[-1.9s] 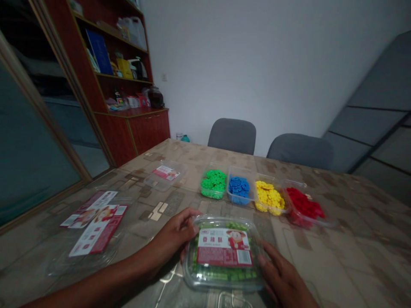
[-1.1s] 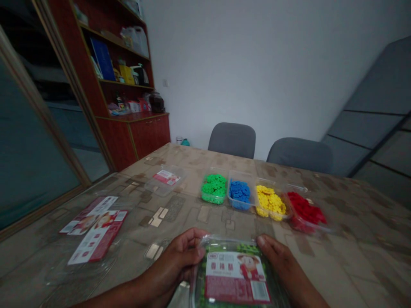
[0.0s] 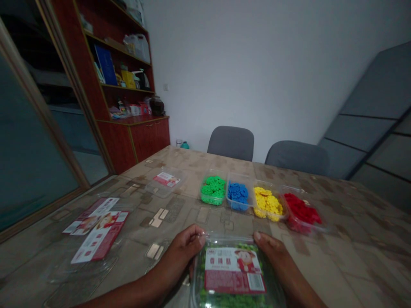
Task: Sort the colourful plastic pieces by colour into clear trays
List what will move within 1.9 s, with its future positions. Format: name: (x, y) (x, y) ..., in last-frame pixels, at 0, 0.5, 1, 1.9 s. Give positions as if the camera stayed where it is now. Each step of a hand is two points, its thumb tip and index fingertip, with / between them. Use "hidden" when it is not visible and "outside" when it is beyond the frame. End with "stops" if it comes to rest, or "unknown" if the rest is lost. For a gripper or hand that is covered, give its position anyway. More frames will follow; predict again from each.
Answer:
right hand: (253, 233)/(256, 252) (253, 235)/(248, 248) (252, 235)/(247, 247) (263, 244)/(249, 250)

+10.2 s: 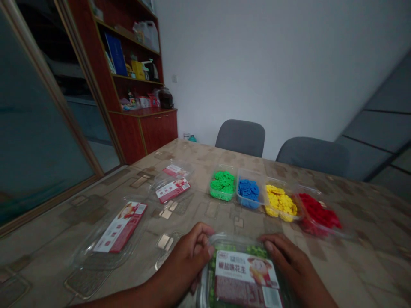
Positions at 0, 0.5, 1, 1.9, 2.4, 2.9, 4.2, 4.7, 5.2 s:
clear tray of lime-green pieces: (244, 284) (244, 286) (247, 287) (248, 290) (250, 288) (250, 284) outside outside outside
clear lid with brown and white peanut label: (245, 275) (246, 277) (248, 279) (250, 283) (253, 283) (253, 281) outside outside outside
left hand: (217, 246)/(215, 243) (218, 245)/(215, 245) (219, 231)/(210, 245) (219, 233)/(226, 240) (226, 288)/(246, 268) (223, 281)/(241, 262) outside (400, 293)/outside (246, 161)/(247, 156)
right hand: (266, 243)/(258, 247) (265, 237)/(260, 247) (264, 234)/(261, 250) (268, 236)/(264, 256) unknown

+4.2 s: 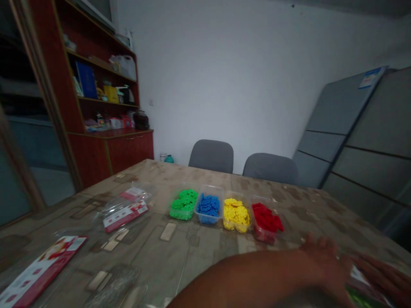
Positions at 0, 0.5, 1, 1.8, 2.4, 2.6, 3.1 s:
clear tray of lime-green pieces: (363, 295) (340, 270) (305, 248) stops
clear lid with brown and white peanut label: (363, 281) (342, 257) (305, 237) stops
clear tray of bright green pieces: (184, 204) (184, 204) (184, 204) (183, 203) (171, 218) (169, 240) (180, 306)
left hand: outside/(349, 256) (320, 282)/(327, 258) (206, 177)/(207, 173) (194, 182)/(196, 181) (175, 196)/(178, 195) (164, 215)/(171, 214) (149, 277)/(166, 253)

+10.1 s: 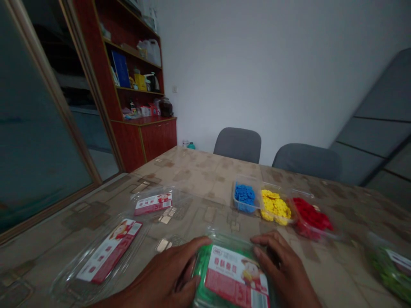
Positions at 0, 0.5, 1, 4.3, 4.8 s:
clear tray of bright green pieces: (232, 285) (229, 279) (229, 278) (230, 284) (224, 274)
clear lid with pink and white label: (234, 275) (230, 269) (230, 268) (230, 271) (223, 266)
left hand: (202, 279)/(217, 250) (200, 271)/(204, 230) (209, 230)/(208, 237) outside/(236, 265) (200, 304)/(219, 244)
right hand: (255, 249)/(250, 245) (246, 238)/(246, 245) (251, 232)/(252, 249) unknown

